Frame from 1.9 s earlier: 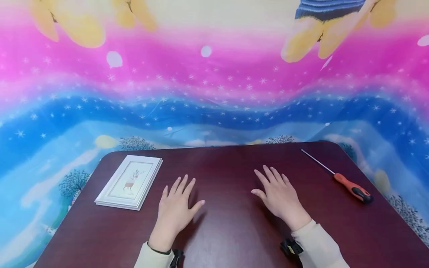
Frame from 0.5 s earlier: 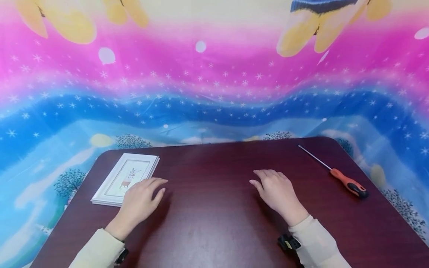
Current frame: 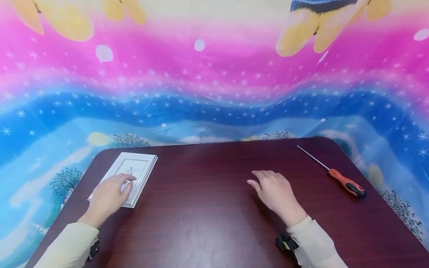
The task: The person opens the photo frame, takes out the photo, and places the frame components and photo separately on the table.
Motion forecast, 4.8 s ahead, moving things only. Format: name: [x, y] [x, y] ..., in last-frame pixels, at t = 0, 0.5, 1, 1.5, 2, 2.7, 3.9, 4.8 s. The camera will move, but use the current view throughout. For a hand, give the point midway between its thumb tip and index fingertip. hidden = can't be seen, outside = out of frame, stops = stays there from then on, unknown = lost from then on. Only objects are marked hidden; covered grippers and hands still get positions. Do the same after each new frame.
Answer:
white photo frame: [129, 174] [129, 174] [129, 174] [126, 180] [128, 180] [139, 179] [163, 179] [181, 175]
left hand: [135, 182] [113, 177] [101, 181] [100, 184] [103, 186] [116, 189] [142, 188] [161, 186]

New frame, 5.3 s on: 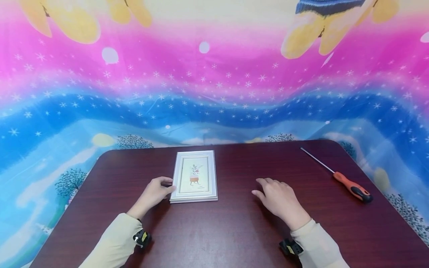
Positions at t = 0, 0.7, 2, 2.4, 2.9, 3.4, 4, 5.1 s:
white photo frame: [194, 176] [206, 175] [222, 173] [223, 173] [223, 173] [223, 172] [221, 170] [220, 163]
left hand: [175, 186] [187, 184] [205, 183] [205, 181] [205, 172] [208, 169] [206, 163] [208, 150]

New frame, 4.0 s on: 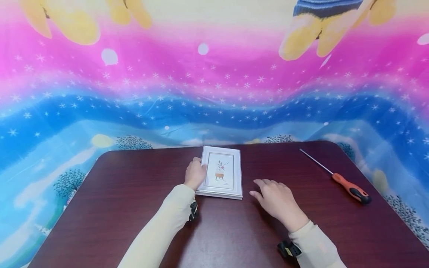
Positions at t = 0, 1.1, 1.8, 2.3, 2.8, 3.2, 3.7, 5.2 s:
white photo frame: [220, 171] [219, 164] [209, 158] [206, 158] [209, 160] [213, 162] [216, 162] [224, 173]
left hand: [204, 164] [207, 151] [206, 141] [207, 143] [213, 148] [216, 152] [222, 155] [235, 188]

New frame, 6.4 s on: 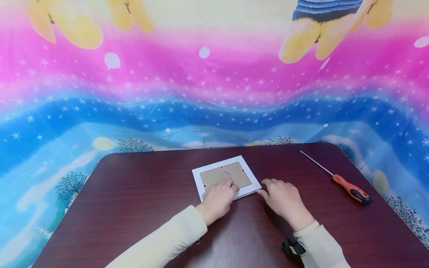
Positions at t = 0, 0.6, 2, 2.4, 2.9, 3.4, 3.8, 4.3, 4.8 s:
orange and black screwdriver: [338, 179] [338, 179] [338, 179] [338, 179] [338, 179] [330, 175] stops
left hand: [234, 196] [232, 192] [221, 186] [208, 182] stops
right hand: [264, 188] [263, 188] [299, 181] [323, 178] [336, 176] [338, 174] [340, 179] [340, 184] [341, 183]

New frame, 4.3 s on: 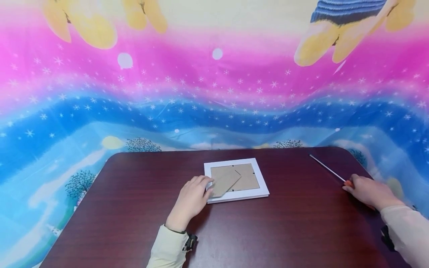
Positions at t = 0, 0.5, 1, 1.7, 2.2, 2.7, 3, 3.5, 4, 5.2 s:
orange and black screwdriver: [348, 183] [347, 183] [347, 183] [337, 184] [325, 187] [309, 187] [298, 183] [277, 183] [265, 181] [257, 169]
right hand: [353, 190] [354, 189] [352, 189] [341, 189] [329, 190] [311, 191] [300, 188] [281, 186] [269, 183] [261, 169]

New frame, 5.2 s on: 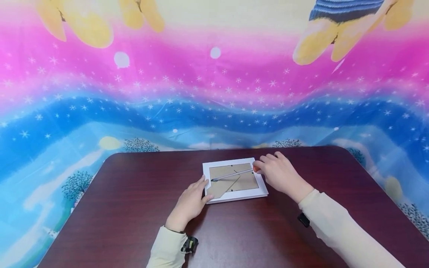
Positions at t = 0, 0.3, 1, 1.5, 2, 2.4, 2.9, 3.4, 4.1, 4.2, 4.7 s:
orange and black screwdriver: [255, 169] [250, 163] [236, 160] [219, 158] [234, 157] [236, 156] [230, 157] [221, 156] [207, 149] [206, 149] [203, 150]
right hand: [260, 169] [256, 164] [246, 162] [222, 161] [242, 154] [241, 152] [236, 151] [225, 154] [208, 160] stops

